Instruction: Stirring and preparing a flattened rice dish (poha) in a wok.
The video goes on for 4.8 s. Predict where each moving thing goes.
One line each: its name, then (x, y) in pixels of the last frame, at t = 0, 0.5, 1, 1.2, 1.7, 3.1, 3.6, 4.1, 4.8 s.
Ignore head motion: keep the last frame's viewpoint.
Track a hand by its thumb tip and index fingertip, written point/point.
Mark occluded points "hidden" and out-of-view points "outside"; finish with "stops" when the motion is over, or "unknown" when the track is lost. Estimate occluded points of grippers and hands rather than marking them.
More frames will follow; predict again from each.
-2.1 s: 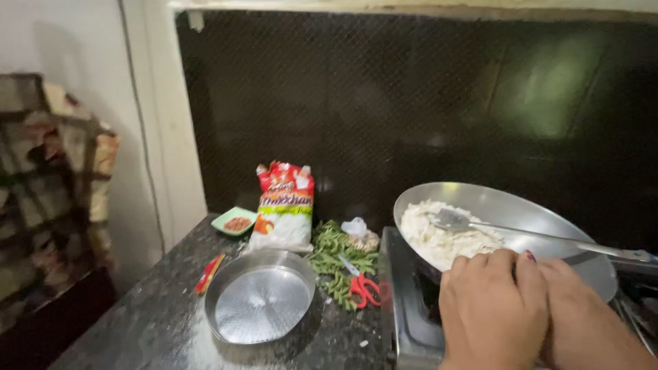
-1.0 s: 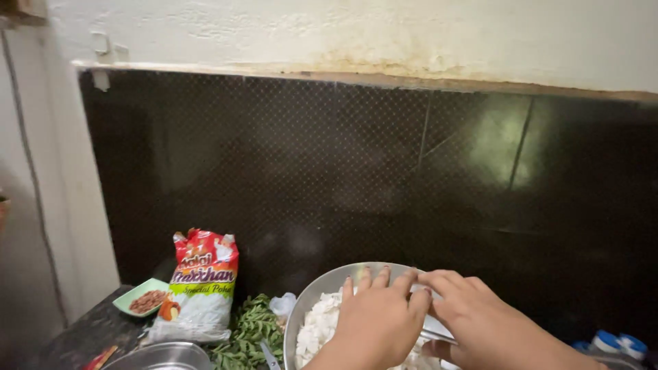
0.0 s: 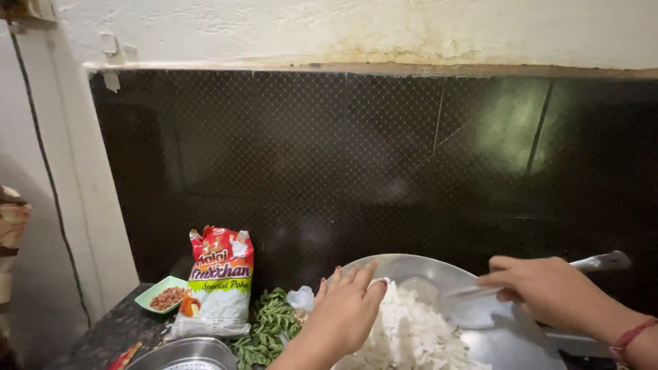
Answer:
steel slotted spoon: (499, 286) (516, 327) (482, 325) (511, 292) (580, 304) (527, 269) (505, 264) (511, 323) (530, 283)
left hand: (378, 299)/(380, 281) (354, 288)/(357, 266) (368, 295)/(369, 270) (379, 293)/(373, 270) (391, 295)/(380, 273) (375, 292)/(368, 278) (361, 288)/(358, 275) (372, 299)/(374, 293) (370, 292)/(362, 276)
right hand: (504, 298)/(480, 283) (552, 352)/(527, 339) (503, 328)/(515, 347) (528, 297)/(540, 318) (596, 303)/(569, 298) (531, 276)/(506, 268) (526, 272)/(498, 269) (496, 341)/(481, 334) (532, 288)/(529, 282)

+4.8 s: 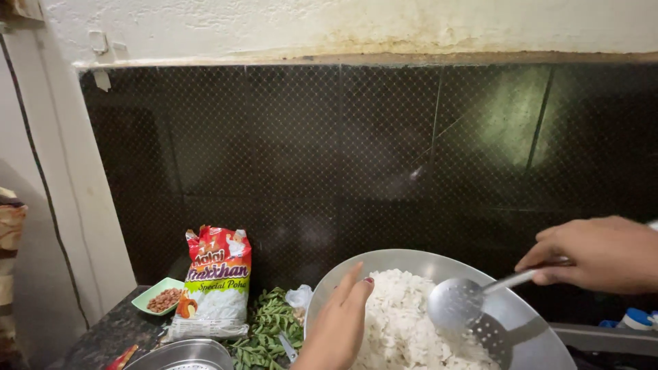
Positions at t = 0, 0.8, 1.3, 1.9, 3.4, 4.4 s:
steel slotted spoon: (529, 274) (499, 309) (457, 366) outside (495, 344) (482, 323)
left hand: (363, 285)/(357, 269) (364, 282)/(358, 268) (355, 274)/(355, 253) (365, 275)/(362, 257) (364, 281)/(365, 268) (398, 336)/(381, 310)
right hand: (536, 281)/(533, 275) (507, 306)/(520, 324) (489, 369)/(427, 351) outside (481, 344)/(475, 343) (475, 321)/(476, 321)

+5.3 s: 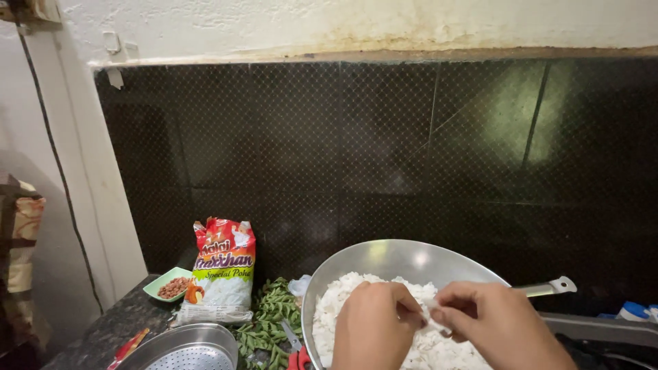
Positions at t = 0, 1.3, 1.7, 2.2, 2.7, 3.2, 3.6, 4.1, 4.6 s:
left hand: (416, 319)/(414, 314) (428, 323)/(437, 309) (438, 320)/(432, 318) (428, 309)/(438, 318) (435, 305)/(455, 317) (439, 301)/(444, 314) (437, 299)/(430, 317) (431, 293)/(433, 323) (427, 301)/(430, 303)
right hand: (434, 314)/(434, 313) (449, 321)/(443, 312) (451, 316)/(447, 306) (450, 323)/(444, 309) (460, 322)/(459, 305) (456, 321)/(454, 302) (451, 315)/(453, 304) stops

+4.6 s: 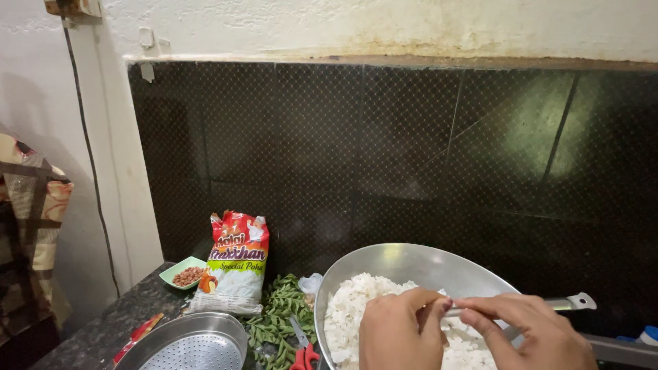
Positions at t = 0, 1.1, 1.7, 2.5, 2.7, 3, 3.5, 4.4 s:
red and white poha packet: (233, 263) (233, 263) (233, 263) (233, 263) (243, 275) (257, 280) (256, 277) (233, 277)
left hand: (442, 305)/(443, 307) (396, 323)/(408, 279) (282, 285)/(288, 258) (230, 238)/(225, 226) (235, 243)/(222, 240) (248, 254)/(246, 259) (237, 242)/(240, 244) (244, 263)/(249, 251)
right hand: (466, 316)/(464, 307) (452, 319)/(456, 292) (323, 295)/(336, 245) (258, 243)/(281, 224) (268, 243)/(290, 238) (279, 248)/(302, 249) (288, 255)/(287, 257) (273, 351)/(290, 317)

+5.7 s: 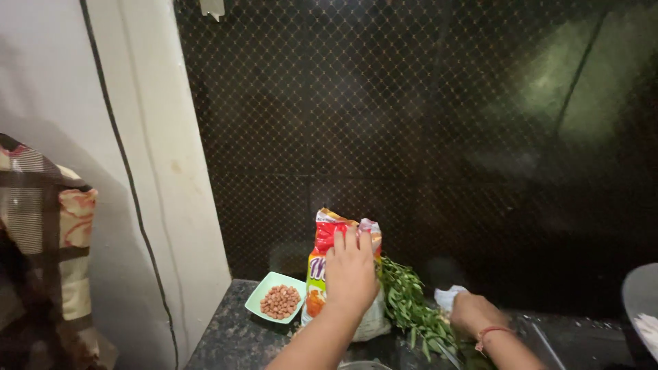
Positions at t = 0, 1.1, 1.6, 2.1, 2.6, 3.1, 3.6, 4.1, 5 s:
bunch of curry leaves: (413, 306) (432, 348) (448, 337) (446, 329) (436, 311) (442, 326) stops
left hand: (366, 263)/(363, 236) (419, 300)/(430, 267) (421, 321)/(431, 292) (415, 321)/(422, 294) (414, 327)/(421, 295) (444, 317)/(437, 288) (632, 269)/(584, 227) outside outside
right hand: (458, 315)/(461, 312) outside/(436, 357) outside (453, 297)/(450, 277) (452, 310)/(450, 291) (471, 277)/(486, 262) (656, 261)/(583, 230) outside outside

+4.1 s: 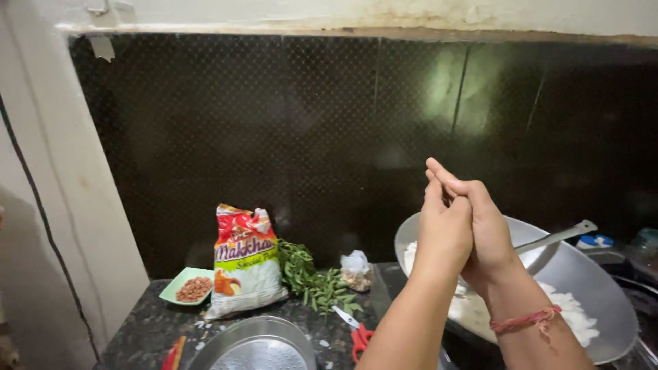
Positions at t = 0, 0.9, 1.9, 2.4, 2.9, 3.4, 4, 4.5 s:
steel slotted spoon: (519, 250) (544, 236) (554, 229) (613, 185) (569, 252) (560, 209) (583, 177) (563, 190)
left hand: (460, 190)/(449, 170) (485, 208)/(438, 199) (491, 206)/(456, 194) (486, 208)/(457, 195) (491, 209)/(465, 195) (492, 210)/(465, 199) (489, 211)/(462, 198) (479, 216)/(457, 200)
right hand: (460, 181)/(431, 164) (529, 243)/(516, 238) (528, 231)/(534, 243) (599, 199)/(583, 198) (554, 262)/(538, 262) (534, 212)/(532, 221) (558, 194)/(542, 188) (546, 204)/(524, 201)

